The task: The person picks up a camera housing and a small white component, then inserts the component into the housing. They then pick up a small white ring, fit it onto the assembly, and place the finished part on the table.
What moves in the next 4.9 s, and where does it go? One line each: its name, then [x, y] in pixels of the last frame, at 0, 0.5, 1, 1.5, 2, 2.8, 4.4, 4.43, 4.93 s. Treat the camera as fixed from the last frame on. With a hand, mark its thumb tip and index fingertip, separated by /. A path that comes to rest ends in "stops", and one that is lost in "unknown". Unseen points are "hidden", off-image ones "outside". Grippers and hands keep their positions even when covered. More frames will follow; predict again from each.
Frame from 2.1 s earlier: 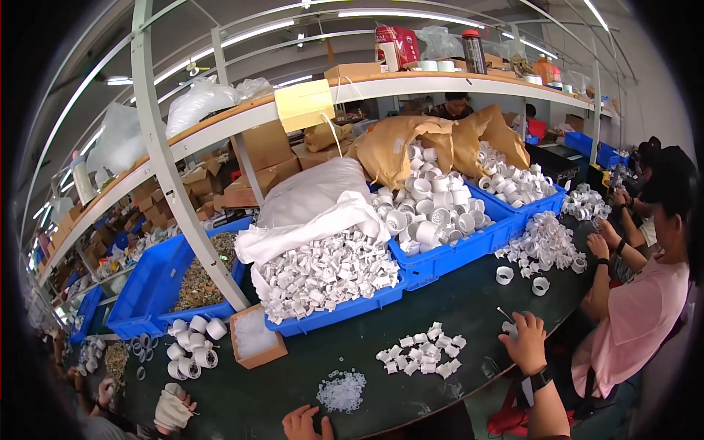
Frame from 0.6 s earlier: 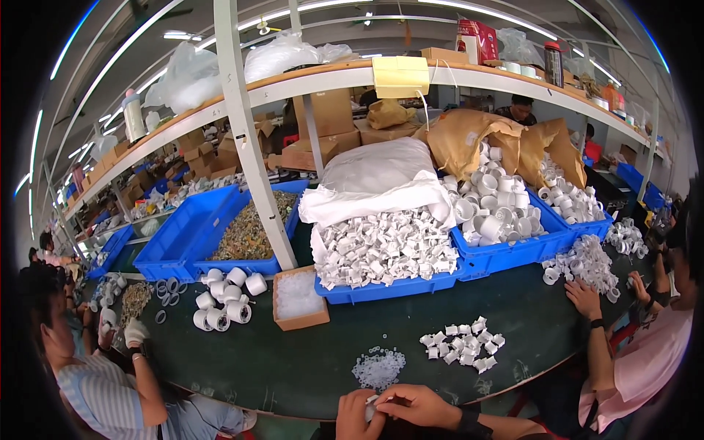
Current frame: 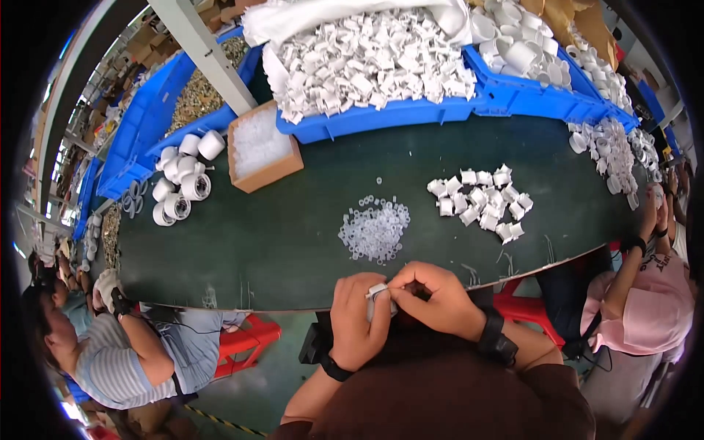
small white plastic component: [438, 188] [451, 195] [445, 186] [399, 275] [397, 288] [374, 285] [381, 291] stops
right hand: [395, 294]/[391, 289] [455, 209]/[455, 199] [449, 188]/[444, 173] [404, 284]/[389, 261] [402, 300]/[389, 268] [388, 297]/[381, 273] [397, 293]/[387, 283] [396, 293]/[386, 283] [396, 283]/[385, 277]

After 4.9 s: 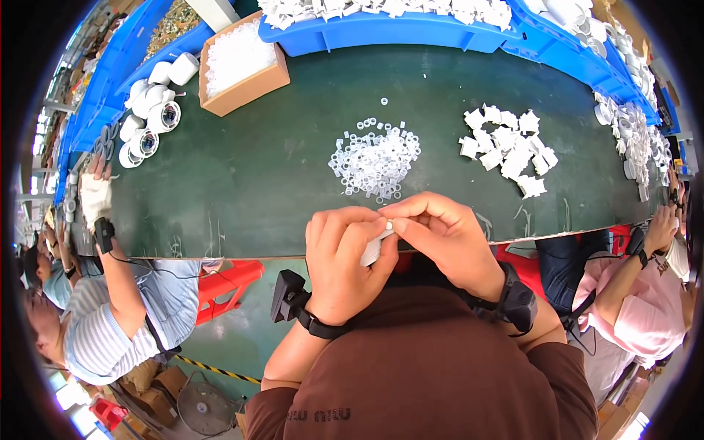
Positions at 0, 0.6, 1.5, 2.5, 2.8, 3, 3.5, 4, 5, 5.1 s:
white camera housing with wire: [372, 249] [156, 145] stops
white camera housing with wire: hidden hidden [624, 142] [591, 134] [597, 140] [550, 203] [365, 271] [361, 275] [396, 261] [396, 259]
pile of small white components: [508, 146] [508, 146] [508, 146] [508, 146] [508, 146] [508, 146] [508, 146] [508, 146] [486, 142] [479, 139]
left hand: [382, 236]/[379, 224] [263, 199]/[237, 170] [314, 199]/[308, 187] [315, 196]/[313, 188] [321, 197]/[323, 194] [377, 230]/[382, 205] [374, 242]/[366, 220] [374, 242]/[369, 221] [377, 243]/[377, 234] [377, 242]/[377, 233]
right hand: [399, 225]/[387, 215] [452, 210]/[446, 201] [504, 197]/[511, 191] [575, 133]/[596, 127] [576, 145]/[591, 126] [502, 215]/[516, 144] [408, 251]/[392, 224] [381, 251]/[373, 241] [502, 147]/[523, 119] [494, 144]/[514, 114]

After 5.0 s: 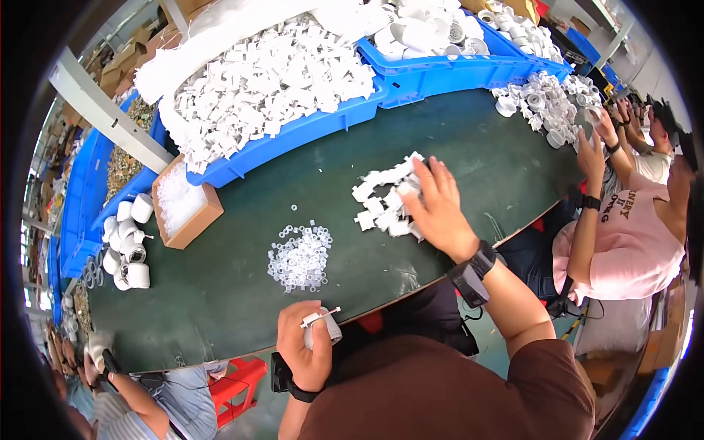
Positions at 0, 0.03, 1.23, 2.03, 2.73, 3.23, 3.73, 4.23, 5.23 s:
white camera housing with wire: [323, 331] [323, 330] [316, 341] [301, 325] [304, 337] [296, 336] [305, 330] [307, 330] [213, 304]
small white plastic component: hidden hidden [330, 300] [321, 309] [305, 317] [312, 318] [327, 311] [323, 316] [230, 300]
small translucent white ring: hidden hidden hidden hidden hidden [340, 271] [342, 284] [324, 312] hidden
pile of small white components: [394, 198] [387, 199] [362, 200] stops
left hand: [321, 319]/[319, 312] [321, 318]/[319, 312] [325, 320]/[332, 311] [311, 319]/[307, 293] [313, 323]/[307, 308] [316, 323]/[309, 308] [328, 321]/[320, 302] [332, 320]/[317, 306] [239, 318]/[221, 302]
right hand: [410, 195]/[421, 160] [401, 197]/[411, 161] [348, 302]/[320, 288] [331, 322]/[316, 298] [330, 313]/[318, 304] [347, 276]/[344, 270] [348, 282]/[344, 276] [334, 314]/[323, 308] [348, 310]/[339, 304]

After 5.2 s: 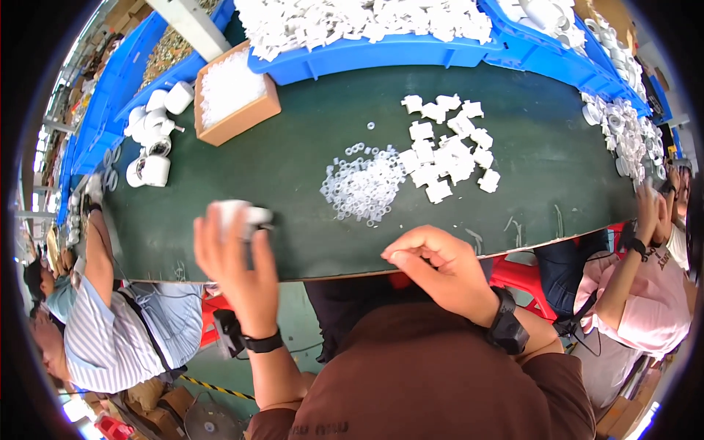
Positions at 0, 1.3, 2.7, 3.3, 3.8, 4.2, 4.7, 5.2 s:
white camera housing with wire: [236, 218] [159, 169] stops
white camera housing with wire: hidden [470, 230] [352, 278] [363, 285] [340, 275] [341, 269] [343, 282] [341, 271]
small white plastic component: [439, 191] [439, 191] [439, 191] [425, 205] [380, 247] [352, 255] [343, 262] [346, 251]
left hand: [264, 240]/[248, 216] [353, 265]/[361, 236] [357, 260]/[357, 253] [366, 260]/[373, 255] [344, 255]/[348, 247] [341, 260]/[344, 232] [359, 268]/[349, 245] [356, 256]/[351, 237]
right hand: [399, 260]/[391, 251] [465, 248]/[467, 188] [418, 225]/[413, 205] [430, 216]/[417, 196] [387, 259]/[370, 226] [363, 270]/[352, 239] [367, 271]/[355, 244] [393, 211]/[391, 205]

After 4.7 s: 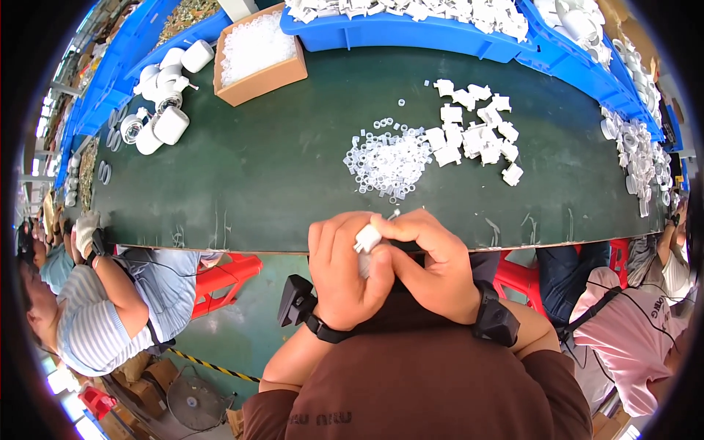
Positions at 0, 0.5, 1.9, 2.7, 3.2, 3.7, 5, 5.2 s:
white camera housing with wire: [367, 258] [365, 246] [375, 251] [223, 181] [191, 146] stops
small white plastic component: [368, 236] [372, 225] [382, 235] [239, 165] [206, 123] stops
small translucent white ring: hidden [408, 192] [387, 225] hidden hidden hidden hidden hidden
pile of small white components: [475, 129] [475, 129] [475, 129] [475, 129] [475, 129] [475, 129] [484, 129] [492, 130]
left hand: [382, 246]/[374, 221] [378, 233]/[376, 212] [389, 239]/[382, 226] [286, 202]/[244, 180] [319, 193]/[310, 174] [323, 193]/[316, 179] [321, 191]/[320, 183] [321, 192]/[319, 184]
right hand: [388, 250]/[382, 219] [418, 191]/[418, 185] [396, 229]/[388, 220] [464, 114]/[460, 109] [433, 101]/[429, 94] [410, 106]/[400, 101] [437, 185]/[430, 139] [447, 177]/[444, 147]

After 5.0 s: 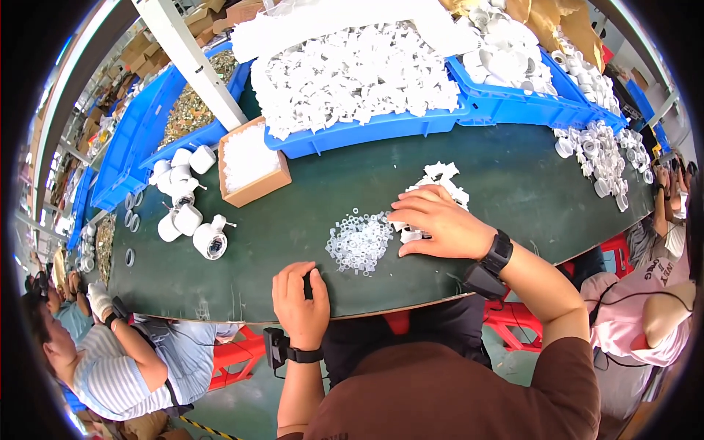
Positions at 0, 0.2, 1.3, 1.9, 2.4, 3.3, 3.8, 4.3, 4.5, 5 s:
left hand: [313, 273]/[311, 267] [313, 273]/[310, 268] [313, 275]/[314, 271] [308, 273]/[308, 271] [309, 271]/[306, 270] [292, 274]/[291, 275] [290, 276]/[289, 279] [299, 274]/[297, 278] [311, 274]/[309, 276] [322, 277]/[319, 281]
right hand: [404, 254]/[391, 219] [411, 246]/[404, 222] [401, 218]/[397, 215] [412, 254]/[409, 222] [420, 251]/[429, 220] [409, 270]/[417, 228] [412, 270]/[420, 227] [416, 256]/[432, 216] [423, 255]/[443, 216] [427, 258]/[444, 220]

